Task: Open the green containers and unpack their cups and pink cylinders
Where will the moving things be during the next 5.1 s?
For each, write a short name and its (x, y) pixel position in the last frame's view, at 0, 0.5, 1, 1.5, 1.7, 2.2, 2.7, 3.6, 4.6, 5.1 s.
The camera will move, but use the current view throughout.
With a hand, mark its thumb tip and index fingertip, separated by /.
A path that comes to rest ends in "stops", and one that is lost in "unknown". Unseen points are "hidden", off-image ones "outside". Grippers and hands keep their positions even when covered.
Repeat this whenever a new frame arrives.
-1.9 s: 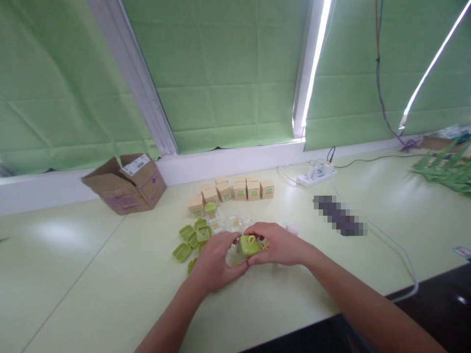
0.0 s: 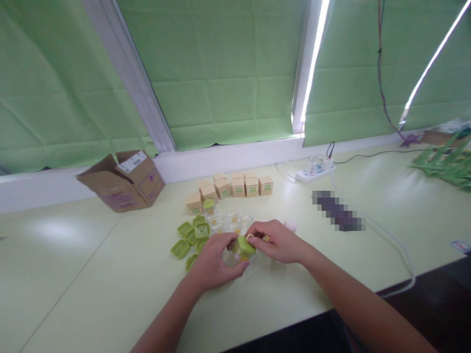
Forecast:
green square lid: (246, 245) (252, 245) (264, 233) (264, 233) (265, 235) (266, 242) (261, 259) stops
clear plastic cup: (238, 254) (238, 260) (253, 276) (256, 279) (251, 273) (239, 267) (236, 268) (238, 271) (237, 267) (237, 267)
pale pink-white cylinder: hidden (249, 257) (261, 242) (262, 242) (263, 244) (266, 251) (261, 267) (262, 263) stops
yellow ring handle: (250, 237) (255, 234) (267, 222) (267, 222) (268, 223) (266, 231) (260, 247) hidden (259, 244) (259, 244)
left hand: (242, 261)/(240, 239) (244, 272)/(240, 253) (249, 295)/(252, 265) (254, 296)/(256, 267) (251, 288)/(250, 263) (241, 279)/(239, 258) (238, 283)/(239, 262) (237, 285)/(246, 262) (238, 256)/(234, 251) (237, 249)/(233, 254)
right hand: (252, 240)/(249, 243) (257, 237)/(256, 241) (265, 224)/(268, 229) (266, 224)/(268, 229) (266, 226)/(268, 231) (267, 233)/(270, 238) (262, 249)/(268, 255) (259, 240)/(256, 240) (269, 222)/(268, 229) (262, 231)/(265, 237)

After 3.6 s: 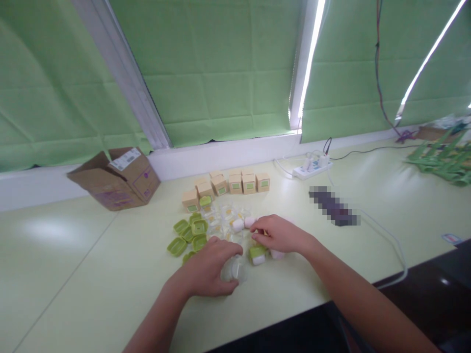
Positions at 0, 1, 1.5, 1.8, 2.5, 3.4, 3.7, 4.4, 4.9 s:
green square lid: (257, 252) (257, 252) (257, 252) (257, 252) (255, 249) (247, 252) (244, 245) (238, 245) (237, 242)
pale pink-white cylinder: (258, 260) (258, 260) (258, 260) (258, 260) (257, 258) (250, 263) (247, 253) (244, 244) (243, 246)
left hand: (234, 282)/(243, 259) (234, 253)/(230, 248) (233, 246)/(229, 251) (233, 247)/(229, 251) (235, 249)/(231, 252) (240, 262)/(246, 240) (238, 257)/(244, 238) (235, 246)/(243, 234) (232, 250)/(246, 243)
right hand: (255, 237)/(253, 237) (265, 218)/(265, 226) (259, 228)/(261, 233) (259, 234)/(262, 240) (260, 255)/(267, 249) (252, 254)/(255, 255) (249, 240)/(253, 249) (239, 260)/(235, 241) (240, 256)/(238, 243)

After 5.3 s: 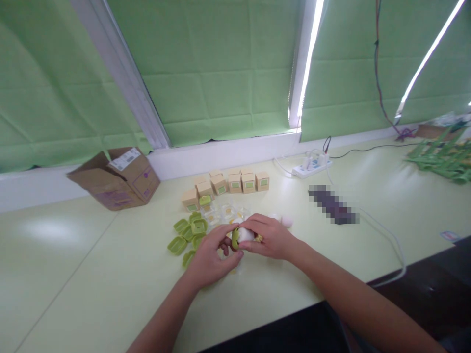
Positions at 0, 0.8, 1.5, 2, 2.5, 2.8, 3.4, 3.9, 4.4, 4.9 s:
green square lid: (235, 238) (235, 241) (234, 234) (231, 232) (233, 234) (234, 234) (236, 237) (239, 244) stops
pale pink-white cylinder: (246, 235) (245, 238) (258, 221) (253, 234) (249, 234) stops
left hand: (237, 250)/(239, 227) (239, 251)/(241, 231) (233, 245)/(231, 226) (232, 242)/(229, 225) (234, 244)/(232, 226) (234, 245)/(230, 226) (236, 247)/(232, 227) (241, 254)/(242, 234) stops
right hand: (241, 249)/(239, 230) (244, 249)/(240, 233) (254, 228)/(253, 221) (253, 243)/(251, 230) (251, 239)/(249, 231) (251, 235)/(248, 227) (251, 227)/(251, 232) (244, 247)/(245, 246) (244, 244)/(251, 246) (243, 245)/(250, 249)

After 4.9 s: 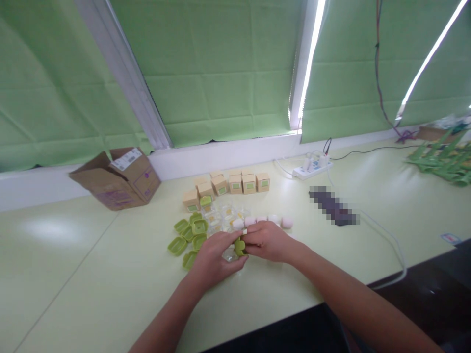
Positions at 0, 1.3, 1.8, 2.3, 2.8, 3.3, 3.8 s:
green square lid: (240, 246) (240, 245) (240, 245) (233, 235) (219, 230) (201, 228) (195, 239)
left hand: (242, 255)/(243, 235) (241, 254)/(244, 234) (239, 254)/(242, 234) (231, 247)/(229, 227) (220, 237)/(218, 220) (202, 236)/(199, 221) (197, 243)/(196, 233)
right hand: (243, 246)/(250, 250) (248, 244)/(251, 247) (250, 243)/(252, 247) (263, 226)/(265, 232) (267, 230)/(271, 235) (264, 228)/(271, 232) (263, 227)/(270, 231)

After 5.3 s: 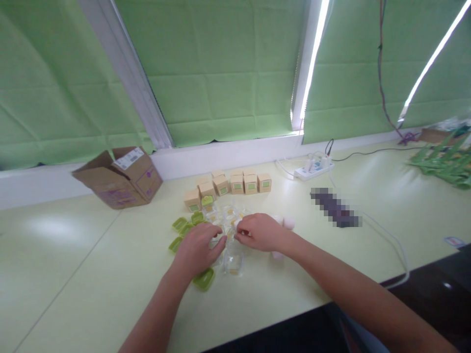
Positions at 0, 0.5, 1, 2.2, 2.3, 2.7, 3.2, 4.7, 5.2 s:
green square lid with yellow ring: (207, 201) (207, 201) hidden (209, 191) (214, 195) (234, 233) (234, 242) (246, 224) (249, 219)
clear plastic cup: (208, 208) (208, 208) hidden (206, 199) (210, 202) (226, 236) (225, 247) (232, 249) (251, 266)
left hand: (224, 237)/(221, 237) (218, 237)/(218, 238) (215, 236)/(215, 239) (218, 236)/(216, 234) (219, 235)/(214, 228) (229, 246)/(229, 226) (236, 253)/(238, 232) (240, 254)/(237, 234) (252, 284)/(255, 254)
right hand: (237, 236)/(242, 237) (204, 205)/(215, 194) (196, 201)/(208, 196) (208, 197)/(214, 182) (213, 202)/(216, 184) (232, 243)/(232, 221) (240, 243)/(240, 242) (253, 218)/(250, 220) (256, 211)/(254, 216)

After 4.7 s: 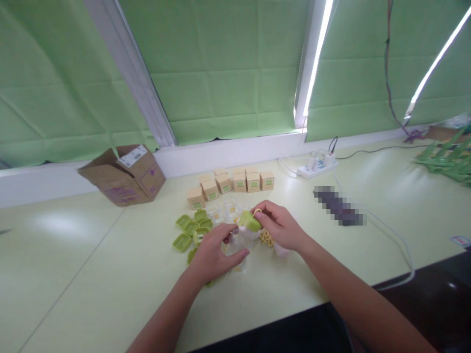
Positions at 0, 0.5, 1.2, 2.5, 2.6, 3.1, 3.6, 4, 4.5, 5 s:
green square lid with yellow ring: (250, 221) (253, 215) (254, 216) (251, 233) (250, 236) (253, 240) (245, 234) (232, 237) (234, 236) (237, 233)
clear plastic cup: (235, 245) (255, 262) (249, 262) stops
pale pink-white cylinder: (246, 229) (250, 224) (250, 224) (249, 242) (249, 245) (250, 251) (245, 243) (241, 236) (244, 234) (246, 236)
left hand: (243, 251)/(240, 231) (255, 280)/(259, 251) (251, 277)/(252, 253) (238, 245)/(239, 226) (239, 248)/(243, 224) (240, 255)/(250, 238) (240, 251)/(245, 232) (238, 244)/(238, 229) (243, 245)/(240, 228) (237, 238)/(240, 226)
right hand: (257, 214)/(254, 217) (260, 208)/(258, 213) (259, 209)/(258, 214) (251, 223)/(254, 229) (249, 225)/(251, 232) (247, 230)/(245, 238) (250, 227)/(245, 232) (246, 245)/(242, 228) (244, 251)/(238, 230) (246, 250)/(244, 233)

